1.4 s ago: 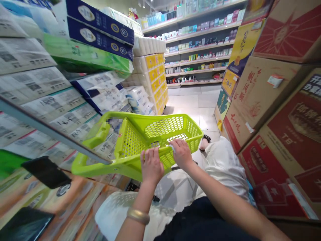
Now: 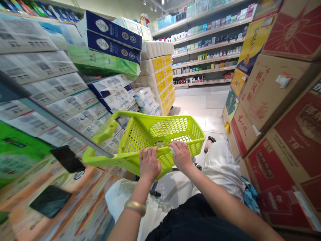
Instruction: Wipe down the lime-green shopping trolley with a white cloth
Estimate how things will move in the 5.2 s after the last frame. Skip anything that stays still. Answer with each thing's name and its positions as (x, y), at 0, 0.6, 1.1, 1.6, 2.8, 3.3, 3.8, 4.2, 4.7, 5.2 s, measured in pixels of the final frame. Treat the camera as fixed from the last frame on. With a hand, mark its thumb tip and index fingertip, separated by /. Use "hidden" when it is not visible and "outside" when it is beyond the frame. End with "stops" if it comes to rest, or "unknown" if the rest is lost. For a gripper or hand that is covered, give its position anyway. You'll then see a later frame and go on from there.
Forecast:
white cloth: (172, 150) (156, 148) (168, 147) (168, 148) (163, 150) (165, 150) (168, 148) (179, 146) (180, 146) (176, 150)
right hand: (175, 152)/(169, 146) (159, 152)/(155, 146) (172, 149)/(166, 143) (170, 149)/(165, 145) (167, 151)/(161, 147) (168, 150)/(163, 146) (170, 150)/(165, 146) (180, 148)/(175, 144) (181, 148)/(176, 144) (178, 150)/(172, 146)

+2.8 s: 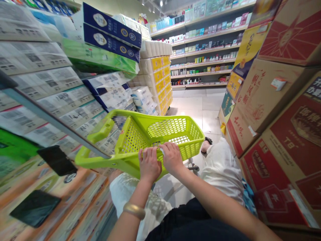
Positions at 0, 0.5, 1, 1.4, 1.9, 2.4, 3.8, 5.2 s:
lime-green shopping trolley: (152, 141) (151, 141) (152, 141) (152, 142) (152, 141) (152, 142) (154, 141) (158, 136)
white cloth: (162, 151) (164, 150) (168, 149) (178, 146) (179, 146) (175, 150) (166, 153) (187, 148)
left hand: (156, 161)/(157, 148) (156, 162)/(158, 149) (157, 162)/(159, 150) (156, 163)/(158, 151) (156, 162)/(158, 150) (156, 163)/(158, 150) (157, 163)/(159, 150) (151, 155)/(156, 143)
right hand: (166, 151)/(160, 147) (168, 150)/(162, 146) (169, 150)/(165, 146) (179, 148)/(174, 144) (180, 148)/(175, 145) (177, 150)/(171, 146) (170, 153)/(164, 149) (190, 152)/(184, 145)

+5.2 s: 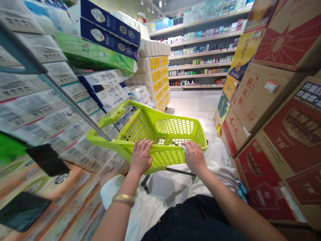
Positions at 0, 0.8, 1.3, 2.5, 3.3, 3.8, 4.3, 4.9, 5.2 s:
lime-green shopping trolley: (155, 135) (164, 138) (166, 138) (167, 138) (170, 135) (171, 131) (174, 131) stops
left hand: (148, 155)/(153, 142) (161, 149)/(163, 148) (159, 148)/(159, 151) (158, 147)/(159, 150) (156, 142)/(158, 143) (158, 139)/(159, 140) (161, 138)/(162, 140) stops
right hand: (187, 151)/(181, 145) (170, 160)/(165, 153) (165, 162)/(162, 153) (166, 163)/(163, 155) (167, 165)/(165, 156) (165, 155)/(163, 147) (165, 152)/(162, 145) (165, 152)/(163, 145) (170, 161)/(169, 153)

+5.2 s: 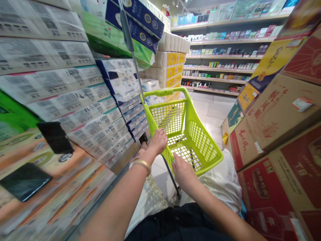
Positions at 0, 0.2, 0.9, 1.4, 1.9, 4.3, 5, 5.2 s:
white cloth: hidden hidden hidden hidden hidden (183, 164) (190, 164) (184, 165)
left hand: (167, 137)/(168, 139) (167, 137)/(168, 139) (166, 139)/(167, 142) (166, 139)/(168, 142) (166, 140)/(168, 143) (174, 154)/(168, 143) (168, 154)/(166, 147) (169, 155)/(166, 147)
right hand: (173, 163)/(172, 153) (169, 153)/(168, 146) (170, 156)/(168, 146) (171, 158)/(168, 149) (176, 170)/(172, 158) (187, 169)/(181, 158) (192, 170)/(187, 159) (187, 172)/(181, 160)

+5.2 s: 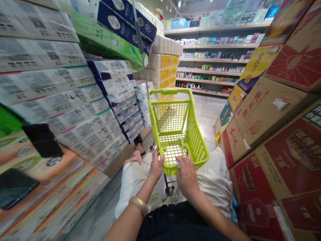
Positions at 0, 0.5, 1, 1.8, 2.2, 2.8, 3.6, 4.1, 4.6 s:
white cloth: (178, 163) (186, 162) (185, 162) (170, 167) (181, 165) (180, 166) (168, 169) (168, 168) (179, 167)
left hand: (163, 154)/(160, 147) (162, 154)/(160, 147) (165, 162)/(163, 147) (165, 171)/(169, 160) (164, 173)/(169, 161) (164, 173)/(169, 162) (163, 172)/(168, 161) (162, 171)/(167, 161) (159, 170)/(164, 159)
right hand: (180, 170)/(174, 158) (188, 169)/(182, 157) (187, 169)/(182, 157) (175, 173)/(168, 163) (185, 171)/(179, 161) (184, 172)/(176, 162) (174, 173)/(165, 163) (175, 173)/(167, 163) (183, 172)/(175, 162)

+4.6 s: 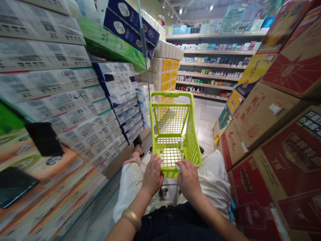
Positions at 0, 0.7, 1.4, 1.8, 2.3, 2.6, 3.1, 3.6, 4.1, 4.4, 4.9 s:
white cloth: (179, 168) (177, 168) (171, 170) (170, 167) (177, 166) (171, 167) (177, 166) (177, 165) (181, 166) (183, 167) (186, 172)
left hand: (159, 171)/(164, 160) (156, 169)/(162, 159) (155, 169)/(161, 159) (157, 169)/(163, 159) (159, 169)/(165, 160) (158, 170)/(164, 161) (156, 171)/(163, 161) (147, 165)/(155, 158) (162, 175)/(170, 163) (170, 181)/(173, 178) (169, 182)/(171, 180)
right hand: (183, 173)/(175, 164) (182, 173)/(174, 163) (178, 173)/(169, 165) (177, 172)/(168, 162) (181, 171)/(173, 162) (177, 172)/(169, 163) (183, 169)/(175, 162) (183, 170)/(174, 162) (178, 181)/(167, 175) (187, 170)/(178, 165) (181, 170)/(176, 169)

